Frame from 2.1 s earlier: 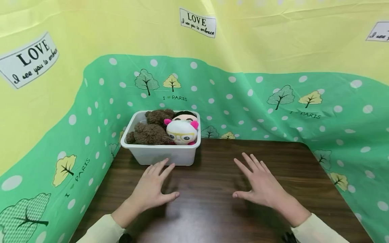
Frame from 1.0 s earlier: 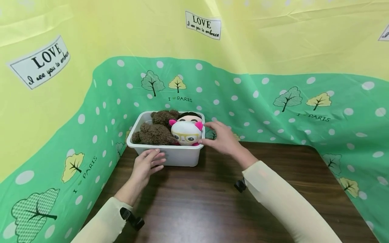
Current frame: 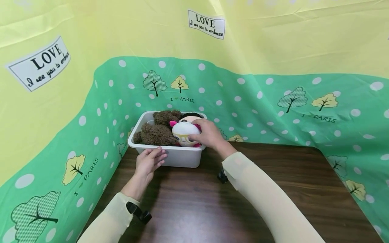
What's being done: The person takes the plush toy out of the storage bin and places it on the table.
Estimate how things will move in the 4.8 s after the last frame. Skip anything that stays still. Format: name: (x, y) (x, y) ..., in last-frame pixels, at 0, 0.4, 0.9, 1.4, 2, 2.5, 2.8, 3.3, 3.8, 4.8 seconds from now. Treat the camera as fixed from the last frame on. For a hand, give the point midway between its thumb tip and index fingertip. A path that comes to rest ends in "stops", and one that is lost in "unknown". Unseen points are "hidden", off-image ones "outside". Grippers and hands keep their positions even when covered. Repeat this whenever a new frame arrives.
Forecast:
pink and white plush with glasses: (186, 134) (186, 134) (188, 124) (207, 109) (226, 127) (228, 136) (228, 136) (227, 136) (228, 136) (224, 139)
right hand: (195, 130) (196, 128) (200, 115) (222, 99) (243, 116) (244, 126) (244, 125) (245, 125) (245, 126) (218, 122)

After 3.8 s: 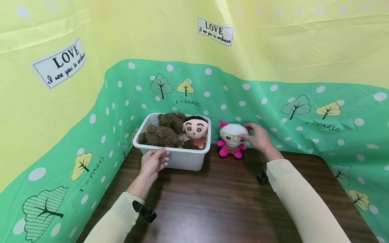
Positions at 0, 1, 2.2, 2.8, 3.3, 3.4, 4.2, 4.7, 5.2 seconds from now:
black-haired boy doll in striped shirt: (196, 132) (196, 132) (194, 132) (194, 125) (201, 114) (205, 113) (248, 111) (270, 125) (274, 141)
right hand: (248, 131) (222, 125) (202, 121) (202, 115) (212, 104) (215, 103) (264, 99) (288, 113) (288, 130)

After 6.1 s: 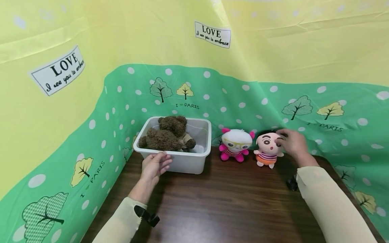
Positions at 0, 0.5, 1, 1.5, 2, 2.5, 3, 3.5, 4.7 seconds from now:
black-haired boy doll in striped shirt: (269, 148) (268, 148) (267, 150) (260, 149) stops
right hand: (283, 137) (285, 137) (282, 134) (258, 127) (217, 127) (184, 137) (175, 138) (173, 139) (175, 129)

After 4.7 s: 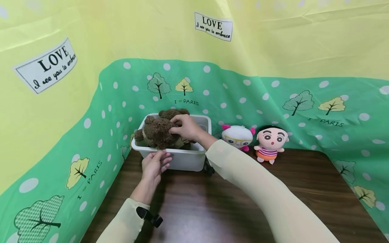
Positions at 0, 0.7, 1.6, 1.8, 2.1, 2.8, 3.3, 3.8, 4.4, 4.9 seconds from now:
brown teddy bear in beige shirt: (163, 134) (166, 132) (192, 115) (207, 114) (231, 121) (248, 156) (241, 170) (238, 171) stops
right hand: (174, 127) (177, 119) (214, 85) (229, 83) (257, 89) (273, 126) (259, 146) (256, 159) (254, 171) (254, 158)

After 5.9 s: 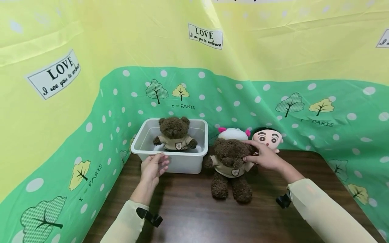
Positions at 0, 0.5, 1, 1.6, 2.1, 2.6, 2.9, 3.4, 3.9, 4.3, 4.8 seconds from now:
brown teddy bear in beige shirt: (231, 169) (230, 167) (216, 166) stops
brown teddy bear in beige shirt: (174, 136) (174, 136) (174, 136) (174, 136) (173, 135) (172, 136) (172, 136) (169, 138) (171, 137) (174, 134) (177, 128)
right hand: (250, 149) (251, 145) (231, 128) (191, 120) (182, 119) (180, 124) (182, 126) (179, 129) (181, 126) (184, 122) (190, 111)

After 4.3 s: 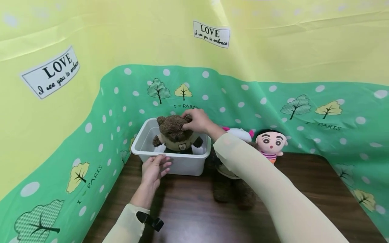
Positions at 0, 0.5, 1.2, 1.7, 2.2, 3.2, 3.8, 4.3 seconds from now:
brown teddy bear in beige shirt: (176, 135) (180, 129) (201, 112) (239, 110) (290, 128) (284, 178) (281, 182) (282, 178)
right hand: (187, 123) (194, 112) (225, 88) (270, 85) (333, 101) (310, 161) (308, 175) (307, 161)

